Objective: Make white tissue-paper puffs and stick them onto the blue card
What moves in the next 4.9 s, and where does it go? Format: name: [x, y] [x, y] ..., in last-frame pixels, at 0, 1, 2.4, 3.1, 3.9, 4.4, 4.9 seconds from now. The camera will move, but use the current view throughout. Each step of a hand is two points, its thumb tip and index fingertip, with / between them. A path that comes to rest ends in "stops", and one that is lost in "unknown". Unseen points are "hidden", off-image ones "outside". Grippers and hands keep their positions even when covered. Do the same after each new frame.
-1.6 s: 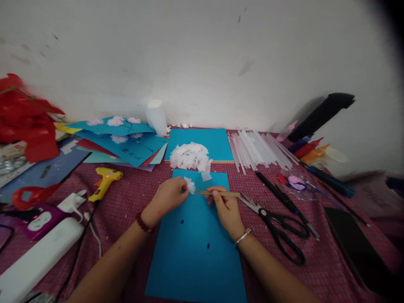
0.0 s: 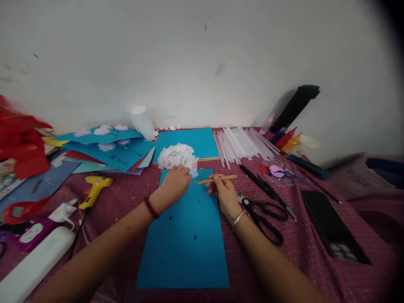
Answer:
flat wooden craft stick: [217, 179] [205, 182] [195, 184] [195, 185] [199, 186] [191, 192] [190, 190]
white tissue-paper square: [194, 173] [195, 192] [164, 187] [173, 184] [175, 187] [175, 187] [173, 184]
left hand: [186, 180]/[186, 183] [195, 192]/[193, 193] [162, 187]/[161, 186] [172, 186]/[171, 184] [176, 187]/[174, 188] [176, 186]/[174, 186] [169, 176]/[167, 178]
right hand: [214, 173]/[209, 177] [199, 191]/[202, 190] [186, 184]/[184, 183] [188, 183]/[184, 183] [193, 184]/[190, 184] [184, 192]/[179, 189] [183, 189]/[178, 188]

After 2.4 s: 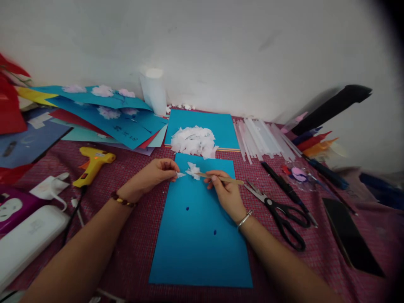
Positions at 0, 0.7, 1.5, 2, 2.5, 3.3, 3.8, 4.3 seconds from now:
flat wooden craft stick: [221, 178] [222, 180] [229, 182] [219, 187] [216, 184] [207, 187] [215, 184] [210, 188]
white tissue-paper square: [181, 175] [191, 174] [195, 177] [194, 178] [193, 174] hidden hidden hidden
left hand: [180, 175]/[179, 174] [191, 176]/[190, 173] [196, 178]/[194, 179] [195, 176]/[193, 177] [189, 164]/[186, 166] [188, 172]/[192, 174] [185, 172]/[189, 174] [177, 165]/[180, 161]
right hand: [212, 176]/[206, 175] [214, 176]/[208, 175] [223, 179]/[216, 177] [209, 186]/[202, 182] [208, 182]/[201, 180] [201, 187]/[193, 183] [208, 183]/[201, 179] [203, 185]/[195, 181]

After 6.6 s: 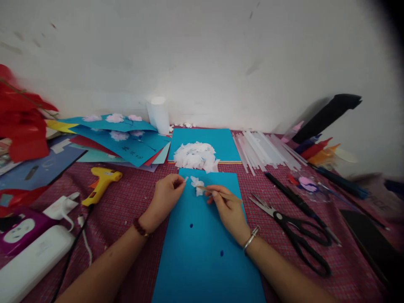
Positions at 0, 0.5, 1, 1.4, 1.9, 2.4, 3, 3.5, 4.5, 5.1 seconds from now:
white tissue-paper square: [186, 180] [198, 187] [199, 188] [196, 188] hidden hidden hidden hidden hidden hidden
left hand: [184, 184]/[184, 187] [191, 189]/[193, 194] [192, 191]/[193, 194] [188, 184]/[187, 187] [183, 193]/[189, 188] [190, 188]/[194, 191] [184, 190]/[192, 191] [186, 187]/[198, 187] [188, 187]/[198, 186] [204, 170]/[201, 172]
right hand: [213, 191]/[205, 191] [214, 190]/[207, 188] [211, 192]/[203, 190] [207, 196]/[199, 193] [211, 195]/[203, 194] [209, 194]/[203, 194] [212, 190]/[205, 189] [210, 193]/[203, 193] [216, 185]/[210, 187] [219, 182]/[212, 185]

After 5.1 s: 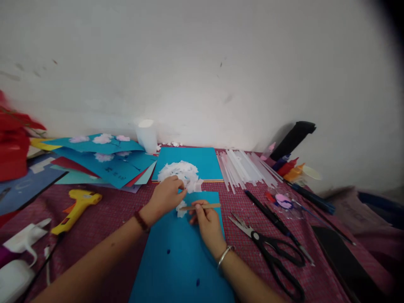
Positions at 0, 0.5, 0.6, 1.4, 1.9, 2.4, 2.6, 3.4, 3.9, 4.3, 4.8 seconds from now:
flat wooden craft stick: [201, 207] [202, 206] [201, 206] [202, 204] [206, 208] [196, 216] [193, 218] [203, 213] [200, 211] stops
white tissue-paper square: hidden [189, 180] [184, 183] [166, 221] [178, 207] [178, 209] [179, 208] hidden hidden hidden hidden
left hand: [185, 189]/[182, 191] [185, 184]/[184, 187] [180, 183]/[177, 186] [166, 219]/[169, 221] [174, 208]/[173, 206] [176, 208]/[175, 206] [176, 203]/[174, 203] [174, 212]/[171, 212] [176, 201]/[178, 204] [179, 192]/[179, 194] [200, 190]/[199, 191]
right hand: [197, 201]/[192, 204] [197, 202]/[190, 206] [197, 202]/[191, 206] [199, 201]/[194, 203] [201, 204]/[196, 205] [189, 215]/[183, 212] [186, 217]/[180, 214] [197, 209]/[193, 211] [194, 209]/[189, 209] stops

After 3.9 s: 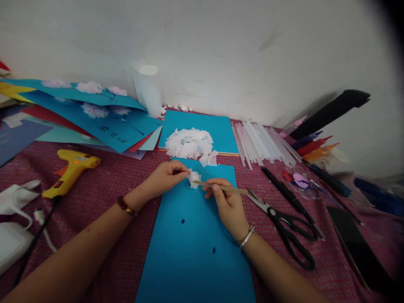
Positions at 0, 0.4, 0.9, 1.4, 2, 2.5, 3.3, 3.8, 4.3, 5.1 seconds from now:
flat wooden craft stick: [220, 187] [215, 184] [218, 185] [220, 185] [221, 184] [221, 185] [222, 184] [221, 185] [222, 185] [229, 190]
white tissue-paper square: [212, 160] [212, 160] [218, 157] [192, 169] [176, 171] [175, 180] [177, 177] [171, 185] [186, 177] [191, 178]
left hand: [189, 174]/[191, 176] [195, 164]/[194, 166] [215, 163]/[213, 165] [189, 167]/[187, 166] [177, 175]/[175, 175] [173, 178]/[176, 181] [177, 174]/[180, 179] [172, 179]/[176, 185] [180, 176]/[181, 179] [185, 176]/[180, 182]

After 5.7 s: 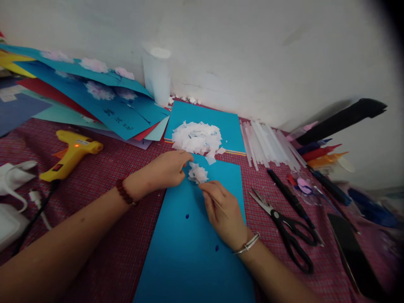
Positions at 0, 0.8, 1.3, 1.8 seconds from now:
flat wooden craft stick: [210, 195] [236, 185] [231, 180] [233, 176]
left hand: [180, 169]/[192, 164] [181, 171]/[183, 171] [183, 171]/[185, 173] [197, 179]/[192, 176]
right hand: [204, 193]/[194, 189] [231, 181]/[223, 183] [226, 173]/[218, 176] [227, 172]/[217, 175]

